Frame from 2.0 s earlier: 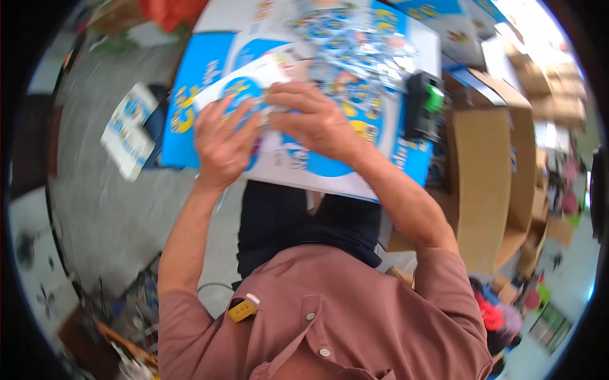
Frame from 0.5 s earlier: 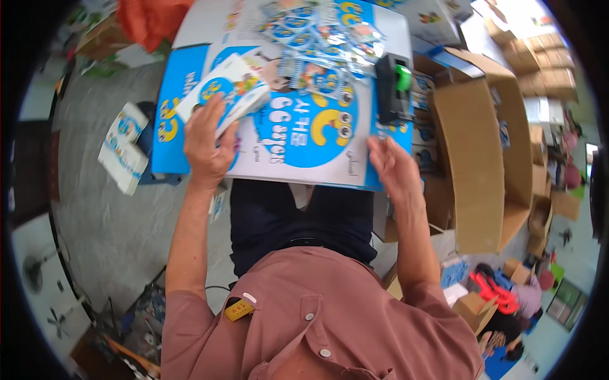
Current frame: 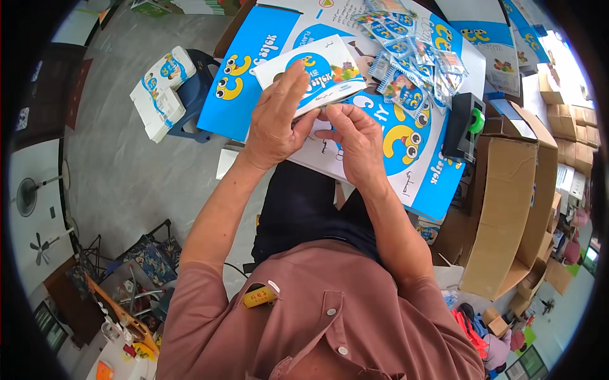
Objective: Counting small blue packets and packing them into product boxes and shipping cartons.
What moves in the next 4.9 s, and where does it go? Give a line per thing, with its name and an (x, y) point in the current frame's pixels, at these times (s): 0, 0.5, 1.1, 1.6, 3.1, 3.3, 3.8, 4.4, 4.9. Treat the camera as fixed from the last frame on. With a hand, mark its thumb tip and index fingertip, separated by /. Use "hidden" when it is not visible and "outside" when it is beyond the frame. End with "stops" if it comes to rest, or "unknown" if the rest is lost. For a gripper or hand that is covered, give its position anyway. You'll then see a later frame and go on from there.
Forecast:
closed blue and white product box: (310, 76) (304, 73) (292, 83) (451, 205) (435, 240) (442, 240) (432, 231) (424, 237) (424, 237)
left hand: (316, 109)/(313, 75) (323, 112)/(322, 97) (228, 103)/(214, 89) (408, 186)/(403, 107) (380, 162)/(385, 147) (377, 163)/(382, 148) (375, 163)/(380, 148) (392, 174)/(398, 160) (227, 149)/(221, 139)
right hand: (333, 109)/(323, 110) (341, 126)/(342, 121) (295, 115)/(269, 47) (403, 230)/(460, 165) (402, 227)/(409, 232) (390, 231)/(406, 228) (380, 226)/(390, 226) (387, 190)/(384, 192) (448, 222)/(447, 221)

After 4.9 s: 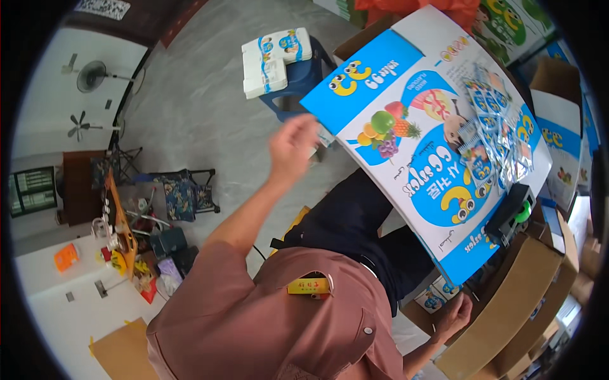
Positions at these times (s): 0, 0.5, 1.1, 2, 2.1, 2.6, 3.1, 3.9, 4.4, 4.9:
blue and white product box with open lid: (313, 154) (300, 147) (290, 161) (268, 37) (364, 34) (408, 58) (422, 62) stops
thick stack of blue packets: hidden hidden hidden hidden hidden (487, 158) (447, 175) (422, 154) (436, 175) (426, 181)
left hand: (317, 132)/(316, 122) (297, 162)/(286, 150) (313, 157)/(304, 139) (237, 90)/(243, 61) (327, 79)/(319, 44) (376, 96)/(373, 44) (443, 179)/(446, 161) (429, 153)/(437, 150) (436, 175)/(443, 168) (430, 173)/(437, 163)
right hand: (458, 295)/(457, 294) (430, 196)/(434, 191) (411, 198)/(415, 189) (428, 165)/(450, 146) (451, 153)/(490, 130) (469, 161)/(479, 148) (472, 178)/(469, 167) (490, 157)/(494, 142) (452, 175)/(452, 166) (441, 179)/(442, 171)

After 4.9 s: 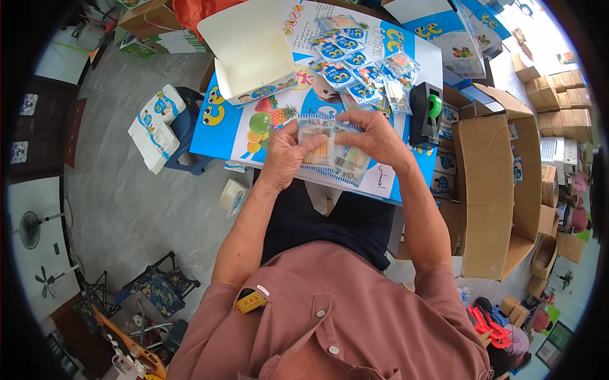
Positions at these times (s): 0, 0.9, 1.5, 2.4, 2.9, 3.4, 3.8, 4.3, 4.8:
thick stack of blue packets: (325, 145) (296, 127) (299, 121) (301, 120) (305, 124) (309, 126) (300, 131) (319, 134) (316, 134)
left hand: (322, 137)/(325, 124) (287, 120)/(295, 108) (288, 114)/(296, 102) (294, 115)/(303, 103) (298, 119)/(305, 105) (300, 120)/(310, 105) (286, 127)/(301, 110) (331, 151)/(305, 101) (328, 153)/(301, 101)
right hand: (337, 135)/(335, 128) (339, 81)/(338, 72) (367, 81)/(378, 63) (364, 84)/(367, 76) (359, 80)/(364, 68) (337, 101)/(337, 106) (360, 87)/(361, 79) (348, 116)/(326, 108) (352, 111)/(321, 96)

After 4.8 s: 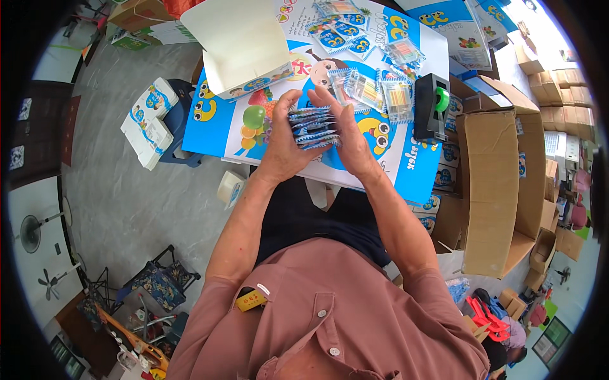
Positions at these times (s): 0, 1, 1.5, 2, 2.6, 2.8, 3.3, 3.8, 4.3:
left hand: (328, 147)/(298, 92) (327, 150)/(295, 91) (327, 148)/(303, 99) (327, 142)/(308, 111) (326, 149)/(310, 114) (334, 154)/(310, 94) (338, 156)/(320, 115) (335, 157)/(314, 99) (339, 159)/(321, 114)
right hand: (353, 104)/(319, 87) (345, 109)/(316, 94) (342, 111)/(322, 92) (371, 98)/(366, 75) (353, 98)/(353, 88) (341, 113)/(330, 103) (393, 100)/(408, 88) (342, 119)/(333, 110) (414, 53)/(397, 38)

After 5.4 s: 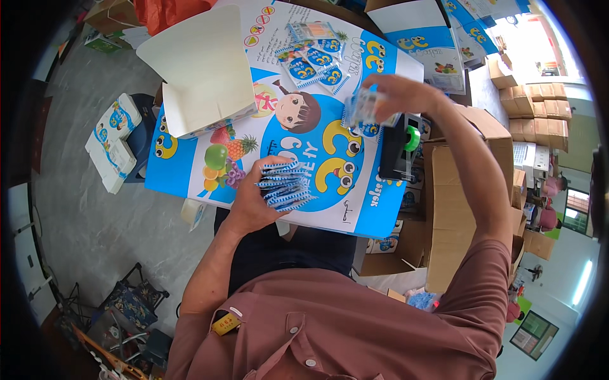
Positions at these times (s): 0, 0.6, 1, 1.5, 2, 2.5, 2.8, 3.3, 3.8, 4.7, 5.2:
blue and white product box with open lid: (204, 81) (204, 81) (204, 81) (204, 81) (204, 81) (204, 81) (204, 81) (204, 81) (207, 70) stops
thick stack of blue packets: (285, 185) (293, 186) (299, 199) (300, 192) (301, 173) (306, 164) (300, 161) (201, 95) (219, 77) (215, 72) (210, 81)
small bunch of blue packets: (366, 107) (337, 37) (315, 32) (325, 34) (332, 99) (300, 141) (293, 142) (179, 57) (217, 56) hidden hidden
few blue packets: (315, 66) (315, 66) (315, 66) (315, 66) (315, 66) (315, 66) (315, 66) (315, 66) (315, 66) (312, 66) (301, 122)
left hand: (300, 207)/(287, 163) (303, 205)/(291, 164) (305, 211)/(291, 168) (305, 207)/(292, 166) (313, 196)/(297, 148) (320, 190)/(275, 114) (316, 185)/(276, 123) (250, 119)/(205, 50) (240, 83)/(212, 64) (232, 76)/(191, 60) (306, 119)/(305, 122)
right hand: (376, 122)/(371, 94) (347, 57)/(342, 41) (322, 42)/(317, 22) (326, 51)/(325, 33) (319, 114)/(325, 88) (335, 122)/(284, 118) (344, 134)/(285, 115) (271, 59)/(275, 46) (244, 83)/(253, 72) (288, 78)/(309, 54) (311, 131)/(311, 111)

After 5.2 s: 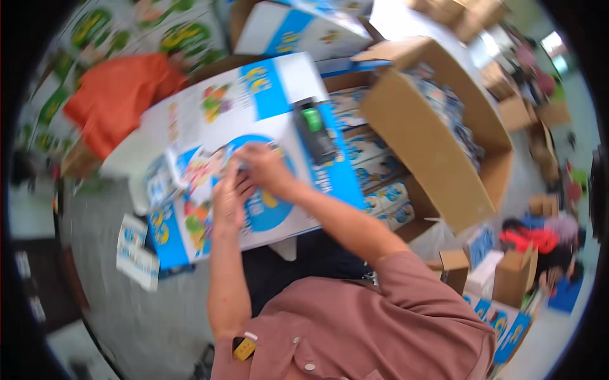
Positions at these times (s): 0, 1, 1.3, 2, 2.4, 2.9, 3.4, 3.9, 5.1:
few blue packets: (236, 166) (245, 192) (247, 194) (248, 192) (249, 191) (249, 189) (233, 197) (214, 212) (195, 236)
large handful of blue packets: hidden (449, 146) (447, 147) (445, 153) (451, 149) (497, 129) (377, 43) (242, 141) (238, 149)
left hand: (234, 162)/(243, 164) (234, 188)/(235, 181) (233, 190)/(233, 183) unknown
right hand: (251, 167)/(239, 154) (445, 171)/(447, 146) (443, 170)/(445, 143) (436, 162)/(437, 145) (434, 156)/(441, 142) (496, 140)/(498, 125) (394, 69)/(378, 29) (261, 167)/(238, 126) (230, 196)/(214, 180)

